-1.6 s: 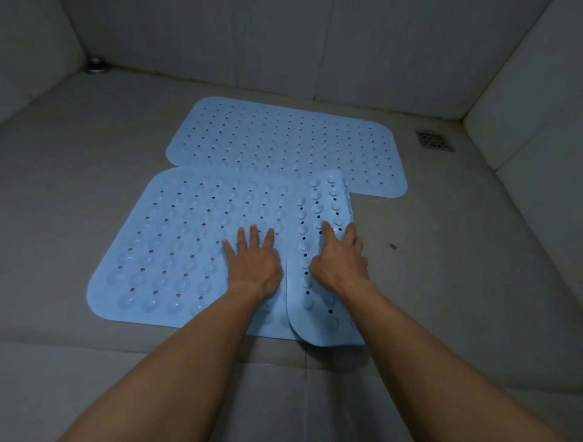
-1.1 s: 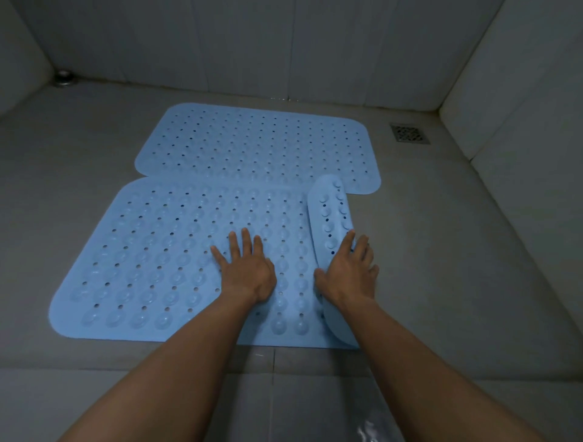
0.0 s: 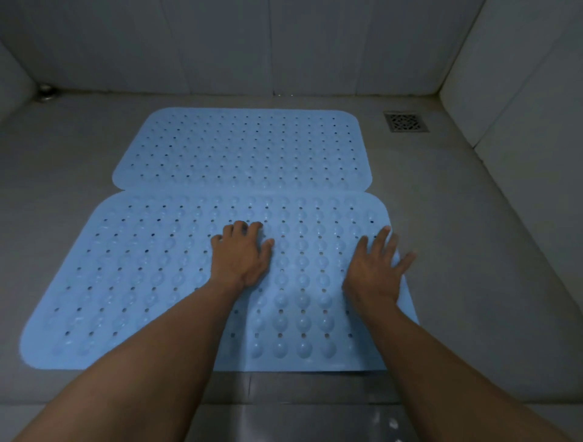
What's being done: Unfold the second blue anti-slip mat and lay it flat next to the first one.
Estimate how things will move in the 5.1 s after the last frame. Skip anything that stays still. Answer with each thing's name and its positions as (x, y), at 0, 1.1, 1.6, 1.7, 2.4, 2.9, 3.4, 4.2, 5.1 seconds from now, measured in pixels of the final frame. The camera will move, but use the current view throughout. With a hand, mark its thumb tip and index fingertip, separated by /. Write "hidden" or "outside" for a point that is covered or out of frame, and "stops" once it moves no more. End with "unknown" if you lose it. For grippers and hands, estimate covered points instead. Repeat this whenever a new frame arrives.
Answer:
left hand: (271, 238)/(259, 224) (228, 243)/(205, 221) (226, 243)/(204, 221) (225, 243)/(203, 220) (139, 218)/(140, 196) (138, 218)/(142, 197) (137, 217)/(142, 197) (258, 222)/(254, 203) (263, 218)/(255, 196)
right hand: (354, 269)/(368, 236) (293, 262)/(317, 234) (292, 262)/(316, 234) (291, 261)/(315, 234) (176, 221)/(189, 198) (167, 219)/(181, 199) (168, 220)/(181, 202) (285, 214)/(298, 194) (297, 212)/(305, 192)

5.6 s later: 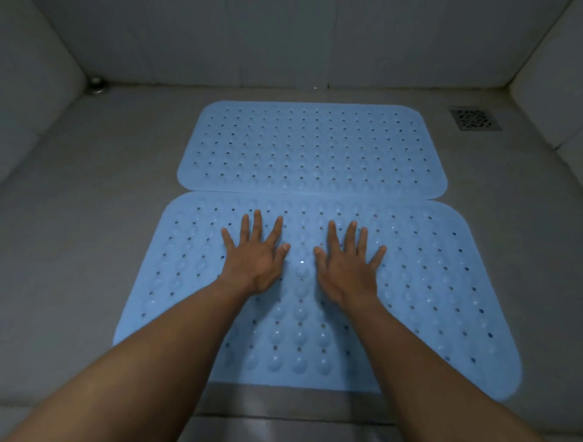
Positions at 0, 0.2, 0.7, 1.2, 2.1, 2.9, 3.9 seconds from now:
left hand: (287, 243)/(279, 215) (232, 272)/(223, 242) (214, 292)/(210, 264) (212, 292)/(208, 262) (385, 302)/(376, 271) (387, 301)/(375, 271) (367, 250)/(354, 223)
right hand: (320, 247)/(335, 221) (261, 280)/(275, 249) (249, 300)/(259, 270) (246, 298)/(259, 266) (412, 302)/(420, 272) (411, 303)/(415, 273) (426, 267)/(436, 237)

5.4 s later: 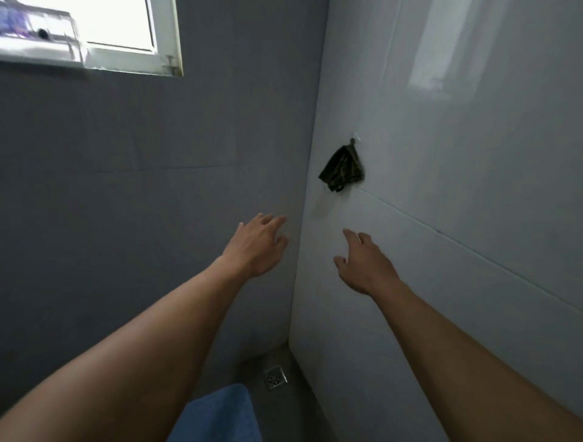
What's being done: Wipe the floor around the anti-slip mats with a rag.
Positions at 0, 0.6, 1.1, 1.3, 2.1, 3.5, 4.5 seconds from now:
dark green plaid rag: (343, 169) (347, 153) (344, 159) (342, 158) (235, 204) (120, 362) (130, 413)
left hand: (286, 232)/(284, 212) (331, 159)/(328, 147) (331, 160)/(331, 159) (324, 151)/(327, 155) (205, 183)/(207, 187) (101, 363)/(102, 365) (119, 413)/(116, 414)
right hand: (336, 255)/(347, 228) (359, 164)/(362, 155) (358, 157)/(358, 145) (361, 152)/(361, 138) (282, 189)/(276, 192) (152, 352)/(149, 356) (148, 412)/(145, 402)

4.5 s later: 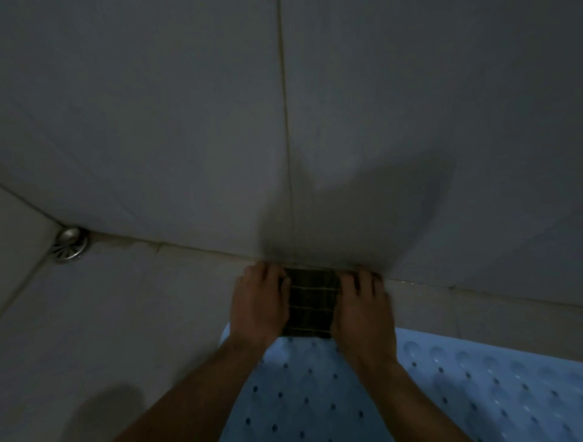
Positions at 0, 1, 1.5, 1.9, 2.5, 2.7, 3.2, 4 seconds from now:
dark green plaid rag: (311, 302) (398, 309) (418, 312) (419, 314) (413, 312) (411, 313) (473, 328) (579, 348)
left hand: (284, 278)/(278, 276) (397, 314)/(369, 276) (418, 313)/(387, 279) (420, 316)/(386, 280) (412, 313)/(384, 279) (412, 312)/(385, 278) (465, 326)/(437, 289) outside/(555, 308)
right hand: (344, 314)/(341, 284) (417, 326)/(410, 285) (439, 326)/(435, 290) (440, 320)/(435, 294) (433, 321)/(439, 290) (427, 327)/(427, 307) (535, 354)/(486, 297) outside

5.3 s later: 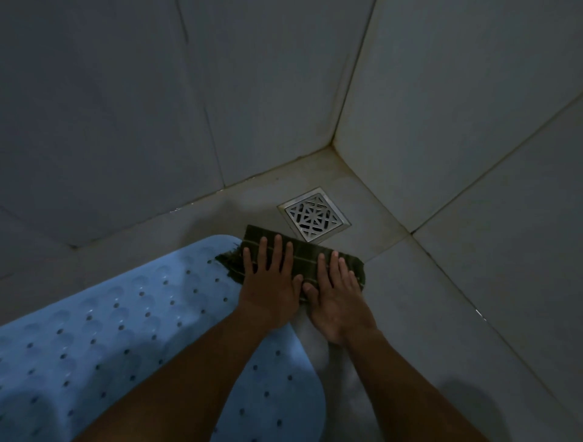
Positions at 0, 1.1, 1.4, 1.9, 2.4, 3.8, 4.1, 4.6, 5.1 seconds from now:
dark green plaid rag: (302, 265) (320, 269) (322, 266) (340, 290) (386, 341) (437, 415) outside outside outside
left hand: (301, 271)/(288, 239) (308, 268)/(295, 243) (310, 269)/(290, 244) (335, 293)/(305, 270) (394, 356)/(348, 326) (443, 435)/(395, 405) outside outside outside
right hand: (308, 282)/(322, 252) (339, 272)/(342, 247) (338, 274)/(343, 245) (354, 293)/(343, 263) (397, 341)/(380, 306) (456, 413)/(429, 372) outside/(473, 428) outside outside

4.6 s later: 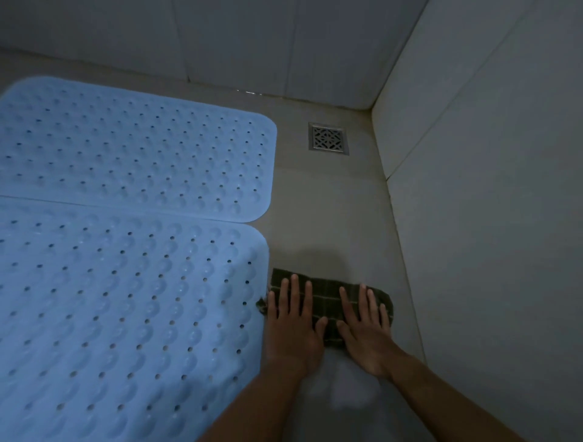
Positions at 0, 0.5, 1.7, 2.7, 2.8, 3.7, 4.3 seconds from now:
dark green plaid rag: (328, 310) (328, 308) (328, 408) outside outside outside outside
left hand: (321, 322)/(302, 295) (321, 315)/(303, 284) (321, 423)/(313, 378) outside outside outside outside
right hand: (336, 320)/(343, 287) (338, 318)/(346, 282) (339, 414)/(336, 375) outside outside outside outside

